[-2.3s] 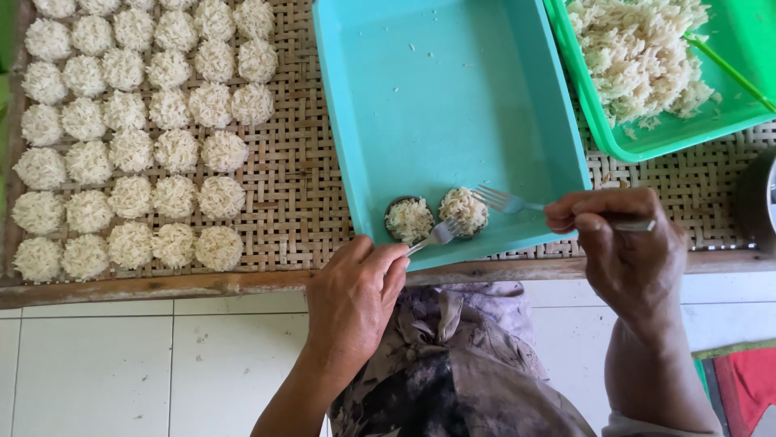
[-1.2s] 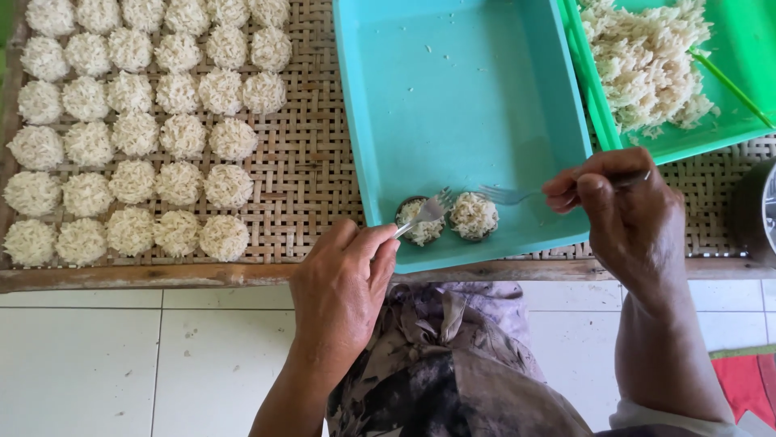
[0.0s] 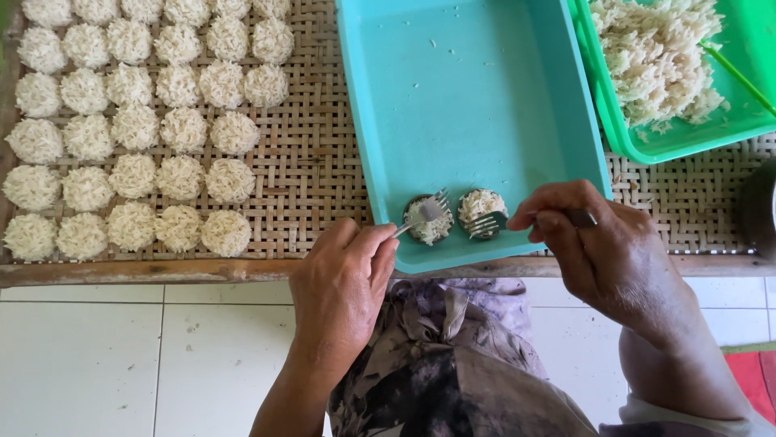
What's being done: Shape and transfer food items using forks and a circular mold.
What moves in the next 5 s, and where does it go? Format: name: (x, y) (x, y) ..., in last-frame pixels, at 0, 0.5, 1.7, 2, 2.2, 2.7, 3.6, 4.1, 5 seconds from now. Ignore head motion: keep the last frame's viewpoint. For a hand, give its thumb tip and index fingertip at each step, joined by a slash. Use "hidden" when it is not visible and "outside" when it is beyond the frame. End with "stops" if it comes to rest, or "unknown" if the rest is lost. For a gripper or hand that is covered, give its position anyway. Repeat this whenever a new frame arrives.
metal fork: (415, 221) (435, 244) (434, 244) (435, 241) (440, 239) (437, 237) (386, 245) (386, 247) (395, 243)
metal fork: (521, 220) (547, 202) (538, 216) (552, 223) (561, 223) (553, 228) (512, 221) (503, 224) (484, 231)
left hand: (390, 242)/(386, 229) (409, 261)/(409, 250) (408, 262)/(409, 251) (411, 258)/(410, 249) (411, 257)/(411, 247) (410, 255)/(412, 243) (358, 269)/(355, 254) (363, 264)/(359, 254) (369, 262)/(366, 252)
right hand: (540, 220)/(540, 210) (582, 197)/(575, 197) (562, 214)/(560, 214) (593, 219)/(583, 217) (601, 222)/(596, 222) (581, 239)/(577, 232) (550, 235)/(542, 229) (535, 242)/(533, 237) (504, 254)/(500, 248)

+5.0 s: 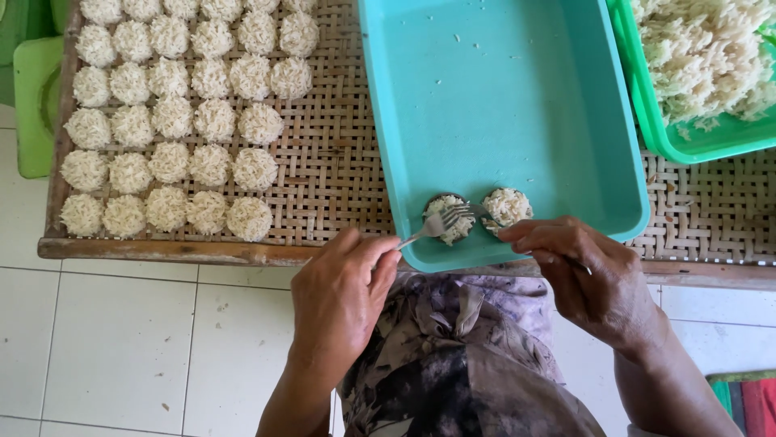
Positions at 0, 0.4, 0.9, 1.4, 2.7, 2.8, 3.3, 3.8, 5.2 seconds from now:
metal fork: (417, 235) (419, 237) (411, 238) (395, 240) (409, 234) (414, 236) (401, 251) (400, 252) (414, 258)
metal fork: (509, 228) (537, 221) (525, 212) (505, 221) (529, 217) (527, 217) (529, 237) (519, 231) (531, 247)
left hand: (390, 253)/(388, 244) (392, 258)/(389, 242) (385, 259)/(379, 244) (369, 267)/(365, 251) (384, 255)/(378, 241) (389, 254)/(386, 243) (374, 272)/(372, 257) (371, 276)/(368, 259) (385, 277)/(386, 264)
right hand: (529, 253)/(525, 247) (567, 234)/(566, 232) (549, 231)/(547, 224) (543, 233)/(540, 229) (568, 233)/(568, 228) (560, 233)/(559, 230) (576, 261)/(571, 254) (555, 248)/(556, 241) (568, 266)/(568, 258)

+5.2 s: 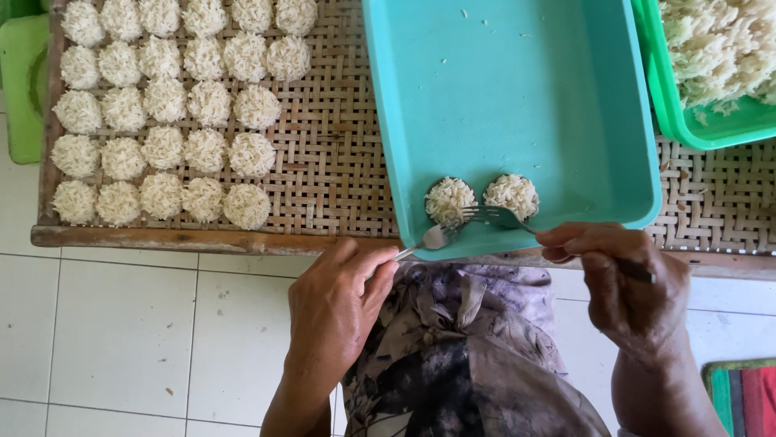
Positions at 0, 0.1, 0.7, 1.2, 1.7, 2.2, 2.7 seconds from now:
metal fork: (418, 246) (416, 243) (397, 232) (394, 220) (391, 239) (397, 236) (409, 240)
metal fork: (541, 235) (543, 226) (509, 216) (508, 209) (498, 223) (538, 228) (545, 230)
left hand: (388, 265)/(389, 252) (387, 263)/(386, 248) (373, 253)/(366, 241) (369, 241)/(365, 229) (367, 265)/(363, 249) (371, 259)/(366, 245) (381, 261)/(381, 248)
right hand: (580, 256)/(580, 247) (585, 250)/(590, 241) (534, 240)/(535, 233) (540, 235)/(540, 225) (524, 253)/(522, 247) (574, 248)/(573, 241) (576, 254)/(581, 249)

